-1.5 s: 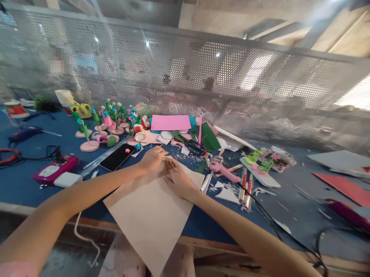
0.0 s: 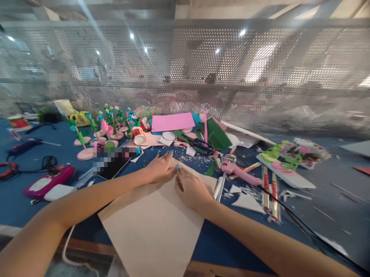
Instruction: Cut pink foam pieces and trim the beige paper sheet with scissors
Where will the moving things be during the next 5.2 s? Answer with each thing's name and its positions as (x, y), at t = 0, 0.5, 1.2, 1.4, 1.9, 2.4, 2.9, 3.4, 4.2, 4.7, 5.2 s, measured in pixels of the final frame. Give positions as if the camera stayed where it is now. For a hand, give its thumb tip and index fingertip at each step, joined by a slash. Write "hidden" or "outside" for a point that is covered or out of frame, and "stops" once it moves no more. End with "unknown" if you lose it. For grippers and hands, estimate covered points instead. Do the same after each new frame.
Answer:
left hand: (175, 168)/(173, 154) (177, 169)/(169, 147) (179, 170)/(172, 151) (180, 170)/(173, 150) (182, 168)/(174, 149) (182, 169)/(174, 152) (180, 168)/(174, 151) (171, 161)/(174, 153) (162, 150)/(164, 152) (163, 153)/(165, 152) (162, 149)/(162, 154)
right hand: (177, 179)/(175, 171) (177, 180)/(175, 172) (178, 179)/(175, 173) (178, 179)/(175, 174) (177, 180)/(175, 174) (178, 181)/(175, 173) (177, 180)/(175, 172) (177, 180)/(175, 168) (175, 175)/(169, 164) (173, 178)/(167, 167) (174, 178)/(167, 169)

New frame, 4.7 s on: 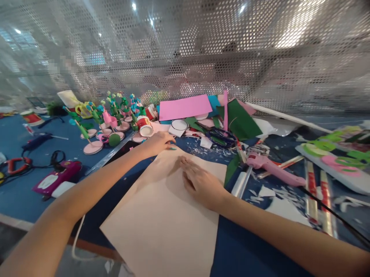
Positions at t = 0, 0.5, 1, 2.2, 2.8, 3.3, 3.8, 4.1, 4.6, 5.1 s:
left hand: (172, 146)/(175, 145) (171, 142)/(170, 147) (170, 145)/(171, 147) (173, 145)/(175, 146) (170, 146)/(170, 148) (173, 147)/(172, 148) (173, 150)/(171, 149) (174, 151)/(175, 145) (174, 148)/(176, 129) (170, 146)/(178, 128)
right hand: (184, 176)/(176, 163) (185, 176)/(176, 165) (185, 176)/(177, 163) (184, 177)/(177, 163) (184, 177)/(178, 162) (184, 176)/(177, 162) (185, 175)/(178, 163) (184, 167)/(184, 153) (181, 147)/(177, 140) (181, 143)/(177, 145)

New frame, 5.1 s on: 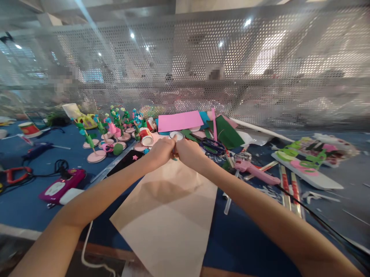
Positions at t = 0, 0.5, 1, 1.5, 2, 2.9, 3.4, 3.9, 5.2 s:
left hand: (172, 154)/(178, 138) (172, 150)/(175, 146) (171, 149)/(175, 145) (172, 149)/(175, 142) (170, 150)/(173, 146) (174, 154)/(175, 155) (174, 156)/(176, 157) (174, 156)/(177, 156) (173, 158)/(179, 157)
right hand: (181, 151)/(177, 152) (180, 149)/(178, 153) (180, 149)/(177, 152) (179, 148)/(177, 149) (179, 150)/(179, 152) (181, 152)/(180, 155) (183, 153)/(181, 154) (184, 156)/(182, 156) (183, 165)/(182, 162)

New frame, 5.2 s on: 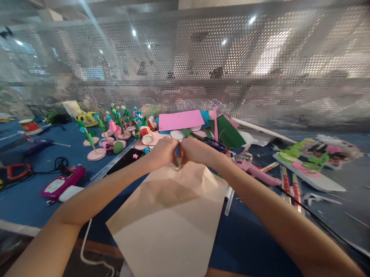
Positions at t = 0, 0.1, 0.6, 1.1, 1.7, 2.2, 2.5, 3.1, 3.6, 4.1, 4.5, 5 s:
beige paper sheet: (170, 219) (170, 219) (169, 219) (170, 221) (175, 225) (174, 225) (175, 227) (174, 225) stops
left hand: (173, 157)/(179, 157) (173, 156)/(179, 156) (172, 159)/(179, 155) (173, 162)/(180, 159) (174, 164)/(179, 155) (173, 162)/(180, 154) (175, 165)/(181, 156) (176, 166)/(179, 155) (177, 168)/(179, 156) (176, 168)/(177, 157) (171, 165)/(173, 161) (173, 169)/(174, 161)

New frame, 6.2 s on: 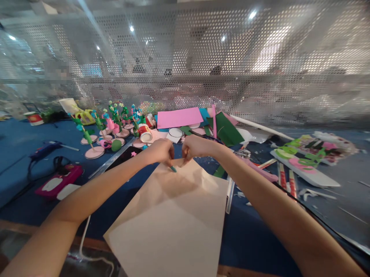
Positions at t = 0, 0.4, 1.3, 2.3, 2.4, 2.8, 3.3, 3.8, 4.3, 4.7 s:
left hand: (172, 168)/(172, 161) (171, 165)/(173, 164) (172, 166)/(172, 163) (174, 164)/(175, 165) (174, 163)/(176, 166) (173, 162)/(175, 162) (175, 165)/(174, 160) (174, 160)/(176, 159) (176, 165)/(177, 159) (178, 163)/(175, 160)

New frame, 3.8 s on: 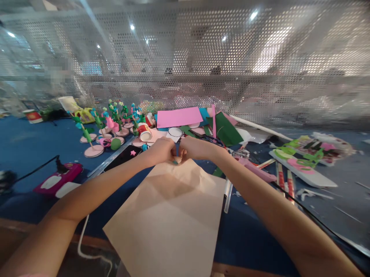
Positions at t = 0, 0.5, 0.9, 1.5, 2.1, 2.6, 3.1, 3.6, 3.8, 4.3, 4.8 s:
beige paper sheet: (169, 217) (169, 216) (171, 219) (176, 221) (175, 221) (173, 215) (178, 215) (188, 212) (188, 209) (190, 200) (199, 191)
pink hot glue gun: (253, 169) (253, 169) (253, 169) (253, 169) (253, 169) (253, 169) (253, 169) (253, 169) (248, 167) (242, 163) hidden
left hand: (173, 159)/(175, 158) (176, 164)/(176, 158) (177, 162)/(175, 159) (176, 165)/(175, 158) (176, 164)/(175, 159) (177, 166)/(175, 159) (173, 162)/(177, 160) (173, 161)/(174, 156) (174, 160)/(173, 155) (176, 156)/(174, 150) (174, 151)/(171, 146)
right hand: (182, 163)/(179, 162) (181, 165)/(182, 159) (181, 163)/(179, 162) (182, 166)/(180, 162) (185, 158)/(180, 161) (185, 160)/(181, 159) (182, 164)/(182, 159) (192, 135)/(194, 135) (213, 140)/(214, 145) (246, 172)/(246, 155) unknown

